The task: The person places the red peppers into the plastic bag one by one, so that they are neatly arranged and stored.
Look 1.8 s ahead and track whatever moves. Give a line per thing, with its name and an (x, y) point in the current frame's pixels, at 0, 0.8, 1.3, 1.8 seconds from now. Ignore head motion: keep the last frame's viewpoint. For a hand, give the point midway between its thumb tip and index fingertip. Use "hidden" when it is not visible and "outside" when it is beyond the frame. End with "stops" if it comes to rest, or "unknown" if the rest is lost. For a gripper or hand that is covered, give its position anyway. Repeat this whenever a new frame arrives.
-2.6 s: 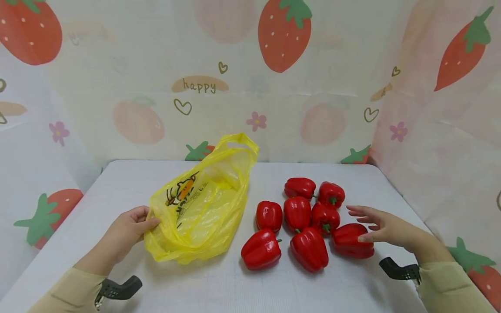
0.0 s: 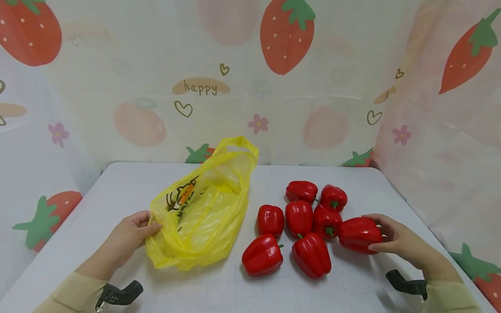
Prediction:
red bell pepper: (360, 236) (357, 218) (343, 207) (312, 188)
right hand: (353, 226) (351, 211) (338, 200) (314, 184)

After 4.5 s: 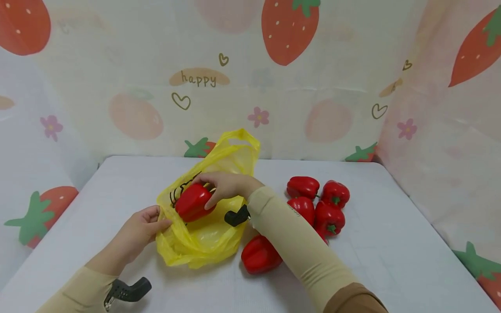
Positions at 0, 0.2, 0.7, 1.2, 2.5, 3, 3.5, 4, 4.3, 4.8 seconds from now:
red bell pepper: (195, 203) (198, 206) (200, 211) (200, 214) stops
right hand: (199, 195) (200, 199) (204, 204) (204, 199) (241, 166) (277, 169) (307, 182) (321, 194) (324, 200) (325, 204)

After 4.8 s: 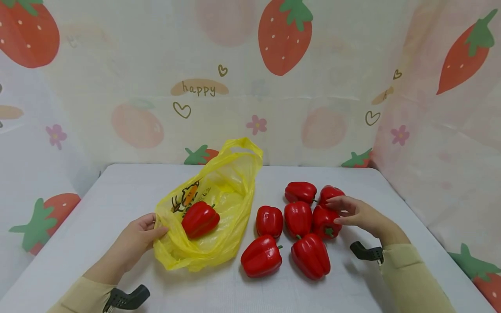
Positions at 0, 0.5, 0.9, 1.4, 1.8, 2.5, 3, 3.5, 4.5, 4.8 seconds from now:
red bell pepper: (327, 223) (327, 223) (327, 223) (327, 226) (326, 228) (327, 231) (330, 229) (332, 223) (334, 206) (327, 199)
right hand: (322, 207) (321, 210) (323, 212) (322, 215) (321, 218) (321, 221) (324, 219) (327, 213) (329, 198) (322, 191)

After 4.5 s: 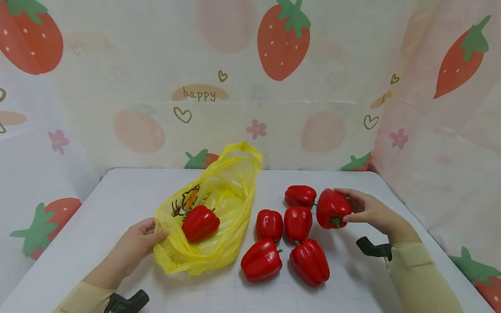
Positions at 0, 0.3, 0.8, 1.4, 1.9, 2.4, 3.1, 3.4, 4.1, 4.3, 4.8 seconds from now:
red bell pepper: (333, 209) (326, 202) (304, 188) (281, 177) (256, 174) (228, 178) (214, 188) (213, 191) (205, 197) stops
right hand: (329, 201) (322, 194) (302, 181) (280, 170) (256, 167) (230, 169) (216, 178) (215, 181) (218, 185) (219, 186) (224, 179)

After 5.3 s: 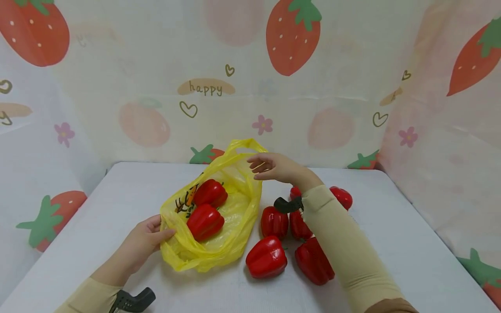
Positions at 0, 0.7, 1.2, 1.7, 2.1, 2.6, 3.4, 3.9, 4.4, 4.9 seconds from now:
red bell pepper: (313, 262) (313, 262) (313, 262) (313, 262) (313, 262) (320, 267) (316, 266) (320, 261) (324, 248) (322, 235)
right hand: (248, 170) (283, 183) (298, 207) (307, 230) (310, 244) (313, 247) (309, 249) (313, 246) (317, 234) (316, 224)

